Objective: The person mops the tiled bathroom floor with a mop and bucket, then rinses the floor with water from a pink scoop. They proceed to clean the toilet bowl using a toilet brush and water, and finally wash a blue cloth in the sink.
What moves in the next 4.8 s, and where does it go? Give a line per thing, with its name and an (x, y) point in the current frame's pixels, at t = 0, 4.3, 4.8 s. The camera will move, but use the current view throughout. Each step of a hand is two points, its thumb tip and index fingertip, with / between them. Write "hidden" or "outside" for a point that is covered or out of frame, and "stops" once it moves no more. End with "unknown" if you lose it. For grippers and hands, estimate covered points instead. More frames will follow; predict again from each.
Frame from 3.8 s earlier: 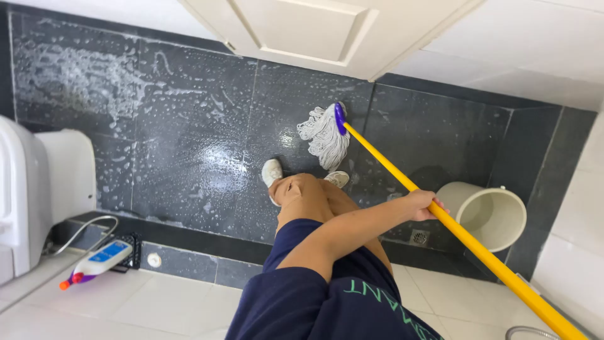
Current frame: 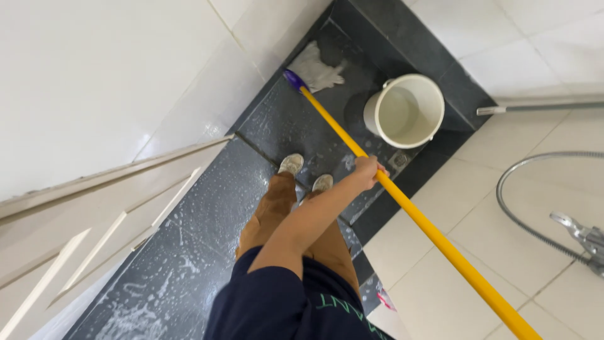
string mop with yellow handle: (377, 174) (354, 199) (369, 190)
left hand: (376, 157)/(377, 162) (356, 186)/(355, 188) (373, 179)/(370, 182)

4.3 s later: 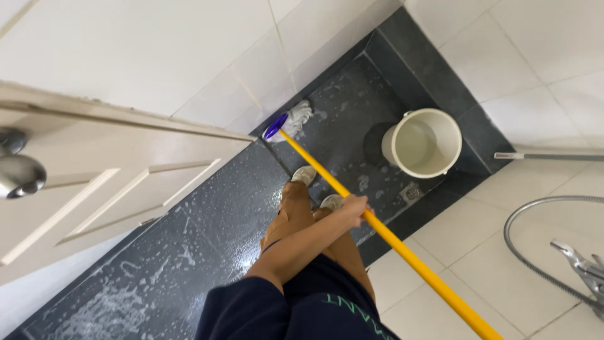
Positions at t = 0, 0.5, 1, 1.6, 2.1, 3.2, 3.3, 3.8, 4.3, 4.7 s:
string mop with yellow handle: (363, 212) (379, 205) (377, 206) (384, 193) (372, 191) (363, 189) (364, 187) (366, 184) (349, 175) (367, 195)
left hand: (367, 199)/(366, 202) (386, 194)/(382, 198) (372, 182)/(372, 188) (367, 161)/(370, 166) (354, 152)/(353, 155) (358, 165)/(360, 169) (360, 166)/(362, 170) (361, 162)/(361, 169) (348, 157)/(347, 163) (368, 181)/(364, 186)

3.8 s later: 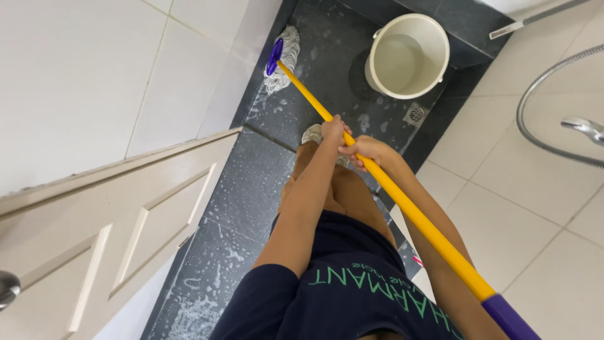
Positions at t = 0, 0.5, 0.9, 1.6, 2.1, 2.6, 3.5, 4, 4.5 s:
string mop with yellow handle: (347, 139) (328, 136) (347, 154) (336, 159) (351, 198) (353, 134) (341, 130) (311, 165) (341, 133)
left hand: (338, 116)/(340, 123) (324, 116)/(325, 123) (347, 136)/(345, 143) (330, 140)/(333, 150) (357, 197)/(354, 195) (356, 127)/(355, 132) (344, 118)/(344, 124) (316, 177)/(311, 180) (340, 124)/(339, 123)
right hand: (338, 152)/(352, 155) (319, 147)/(330, 151) (348, 182)/(351, 172) (335, 175)/(338, 171) (352, 210)/(353, 209) (352, 135)/(354, 136) (345, 150)/(357, 144) (302, 193)/(319, 182) (334, 137)/(339, 142)

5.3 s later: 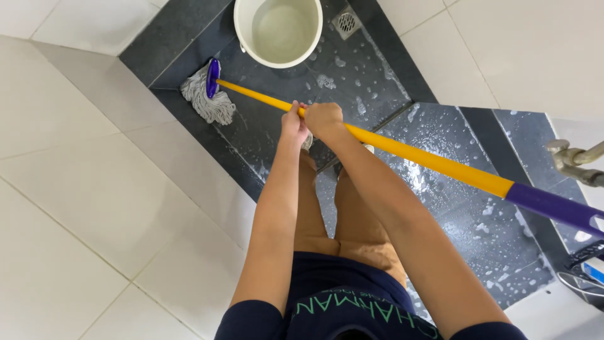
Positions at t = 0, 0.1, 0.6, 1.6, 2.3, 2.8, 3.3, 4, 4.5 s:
string mop with yellow handle: (302, 112) (301, 113) (331, 170) (243, 122) (330, 83) (369, 68) (312, 85) (398, 61) (327, 38)
left hand: (295, 101)/(300, 105) (292, 102)/(298, 105) (327, 154)/(330, 164) (225, 94)/(238, 103) (328, 58)/(329, 57) (365, 46)/(364, 46) (304, 61)/(305, 64) (394, 24)/(392, 37) (329, 14)/(328, 19)
right hand: (314, 122)/(315, 122) (313, 124)/(314, 124) (359, 198)/(365, 187) (254, 141)/(262, 132) (332, 116)/(357, 111) (367, 93)/(396, 92) (312, 111)/(333, 95) (421, 130)/(459, 116) (337, 65)/(347, 60)

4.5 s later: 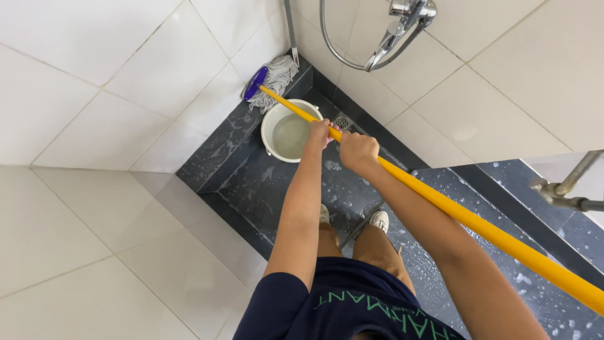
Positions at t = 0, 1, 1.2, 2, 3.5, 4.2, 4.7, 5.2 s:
string mop with yellow handle: (333, 133) (284, 195) (287, 203) (369, 255) (365, 261) (417, 257) (375, 201) (403, 264)
left hand: (330, 119)/(330, 122) (277, 184)/(278, 185) (280, 193)/(281, 195) (361, 241)/(362, 244) (378, 267)/(364, 265) (425, 264)/(404, 256) (378, 198)/(365, 190) (405, 286)/(395, 263)
right hand: (345, 146)/(350, 143) (300, 203)/(295, 189) (300, 214)/(297, 200) (387, 275)/(387, 262) (392, 291)/(393, 280) (438, 295)/(442, 290) (387, 218)/(389, 216) (410, 311)/(406, 311)

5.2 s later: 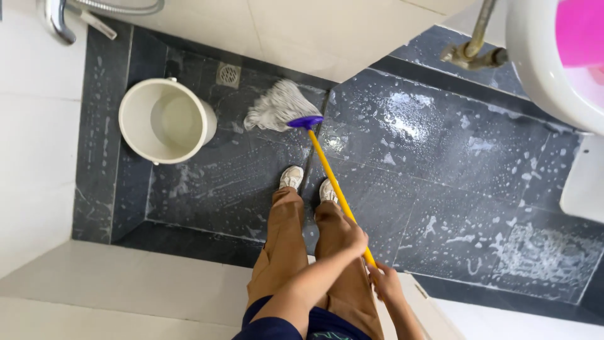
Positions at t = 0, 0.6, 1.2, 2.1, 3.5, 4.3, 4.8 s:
string mop with yellow handle: (347, 213) (311, 189) (296, 192) (373, 201) (571, 104) (458, 87) outside
left hand: (361, 230)/(341, 214) (319, 191)/(310, 185) (303, 192)/(289, 187) (385, 204)/(376, 202) outside/(592, 81) (470, 102)/(464, 90) (597, 93)/outside
right hand: (367, 264)/(365, 263) (325, 223)/(332, 210) (314, 224)/(318, 215) (414, 308)/(419, 278) (472, 264)/(464, 252) (491, 184)/(498, 165) outside

